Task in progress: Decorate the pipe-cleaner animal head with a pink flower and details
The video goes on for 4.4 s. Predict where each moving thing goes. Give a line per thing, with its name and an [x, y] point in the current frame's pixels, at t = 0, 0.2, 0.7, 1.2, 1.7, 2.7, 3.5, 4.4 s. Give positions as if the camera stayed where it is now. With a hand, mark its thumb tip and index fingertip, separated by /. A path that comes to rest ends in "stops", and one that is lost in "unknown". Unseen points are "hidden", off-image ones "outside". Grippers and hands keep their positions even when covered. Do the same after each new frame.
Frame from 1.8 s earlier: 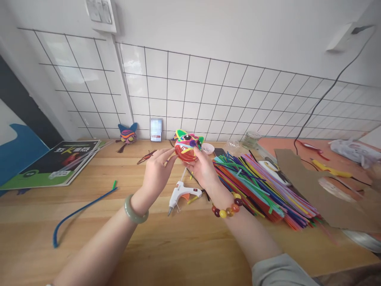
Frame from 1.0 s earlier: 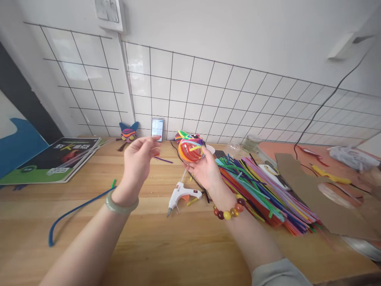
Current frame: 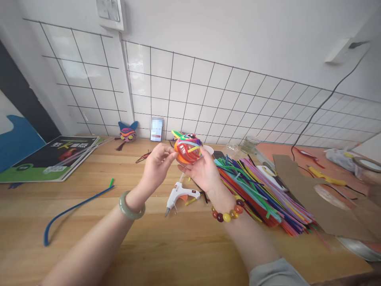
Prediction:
multicolored pipe-cleaner animal head with green ears: [188, 149] [194, 145] [181, 152] [207, 140] [187, 149] stops
left hand: [176, 152]/[174, 156] [149, 137]/[149, 143] [165, 143]/[168, 151] [122, 132]/[125, 142] [182, 161]/[175, 167] [163, 147]/[158, 140] [174, 147]/[174, 145] [133, 131]/[133, 138]
right hand: [199, 145]/[189, 147] [207, 143]/[195, 144] [197, 150]/[185, 149] [221, 138]/[205, 140] [200, 146]/[189, 149] [201, 144]/[191, 147] stops

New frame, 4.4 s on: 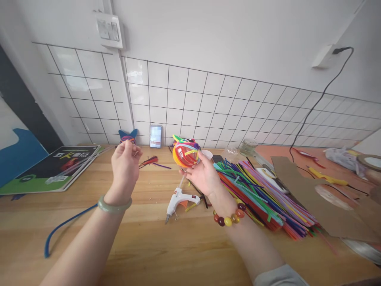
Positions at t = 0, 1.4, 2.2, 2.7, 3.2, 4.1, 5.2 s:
multicolored pipe-cleaner animal head with green ears: [186, 153] [188, 154] [183, 157] [183, 156] [185, 158] [177, 158] [176, 157]
left hand: [133, 140]/[133, 147] [131, 144]/[133, 148] [176, 165]/[177, 166] [179, 164]/[179, 164] [179, 164]/[179, 166] [174, 161]/[178, 159] [178, 168]/[177, 157]
right hand: [197, 150]/[190, 152] [197, 151]/[192, 153] [191, 155]/[184, 158] [189, 157]/[186, 159] [191, 157]/[187, 157] [179, 164]/[180, 156] [179, 164]/[180, 156]

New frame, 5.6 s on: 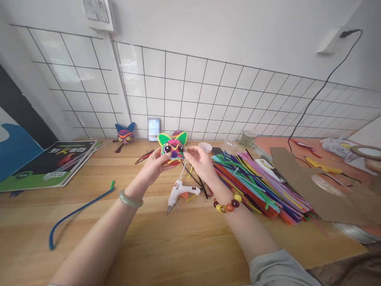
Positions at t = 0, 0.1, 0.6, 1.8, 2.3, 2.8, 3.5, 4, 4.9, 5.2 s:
multicolored pipe-cleaner animal head with green ears: [173, 149] [174, 149] [176, 150] [177, 158] [166, 176] [151, 177] [144, 176] [149, 175] [157, 179] [156, 179]
left hand: [172, 153]/[175, 148] [173, 153]/[176, 150] [177, 155]/[178, 151] [175, 168]/[177, 151] [157, 145]/[165, 145] [159, 152]/[156, 150] [149, 149]/[147, 147] [155, 150]/[153, 149] [162, 154]/[160, 153] [160, 153]/[158, 152]
right hand: [185, 153]/[185, 150] [185, 155]/[185, 151] [181, 159]/[177, 155] [179, 157]/[179, 152] [168, 175]/[166, 165] [179, 159]/[178, 153] [177, 164]/[175, 157] [171, 174]/[170, 162] [171, 168]/[168, 163] [172, 169]/[169, 161]

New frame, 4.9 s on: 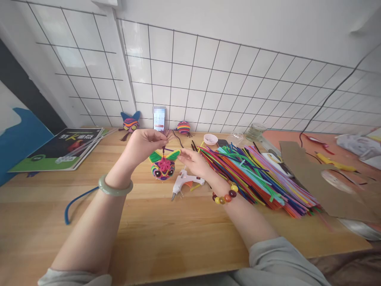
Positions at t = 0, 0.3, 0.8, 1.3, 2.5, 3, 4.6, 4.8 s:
multicolored pipe-cleaner animal head with green ears: [163, 167] [162, 166] [157, 164] [157, 165] [174, 157] [181, 147] [156, 145] [159, 146]
left hand: [169, 143]/[167, 141] [166, 141]/[164, 141] [161, 140]/[158, 139] [162, 139]/[159, 137] [161, 123]/[163, 119] [189, 148]/[190, 145] [157, 142]/[156, 140] [161, 143]/[160, 141]
right hand: [177, 157]/[173, 152] [178, 158]/[174, 150] [173, 167]/[171, 158] [172, 169]/[168, 160] [165, 170]/[183, 134] [175, 156]/[200, 129] unknown

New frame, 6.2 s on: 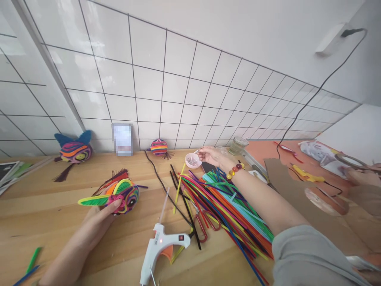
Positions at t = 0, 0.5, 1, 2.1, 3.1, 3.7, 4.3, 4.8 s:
multicolored pipe-cleaner animal head with green ears: [122, 196] [123, 197] [122, 197] [122, 196] [149, 221] [155, 225] [154, 223] [151, 224]
small silver bead: hidden hidden hidden [179, 179] [166, 217] [162, 221] [161, 217] [176, 235]
left hand: [124, 195]/[126, 181] [124, 196]/[127, 181] [124, 195]/[126, 179] [120, 190]/[128, 184] [163, 242]/[159, 213] [149, 213]/[160, 205] [150, 217]/[159, 204] [143, 217]/[151, 207]
right hand: [198, 152]/[198, 153] [197, 154]/[199, 155] [196, 153]/[197, 155] [174, 175]/[176, 179] [162, 223]/[158, 225] [160, 224]/[159, 229] [159, 227]/[159, 227] [168, 244]/[167, 240]

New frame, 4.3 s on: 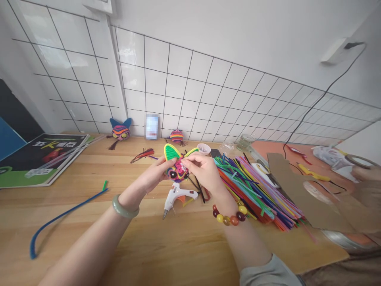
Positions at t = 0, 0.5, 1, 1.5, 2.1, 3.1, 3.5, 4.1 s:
small silver bead: [182, 164] [191, 169] [192, 170] [183, 164] [196, 236] hidden hidden hidden
right hand: [183, 160]/[182, 164] [190, 157]/[188, 163] [187, 159]/[189, 166] [185, 164]/[183, 163] [181, 164]/[179, 161] [197, 235]/[193, 232] [197, 240]/[193, 240] [205, 152]/[202, 150]

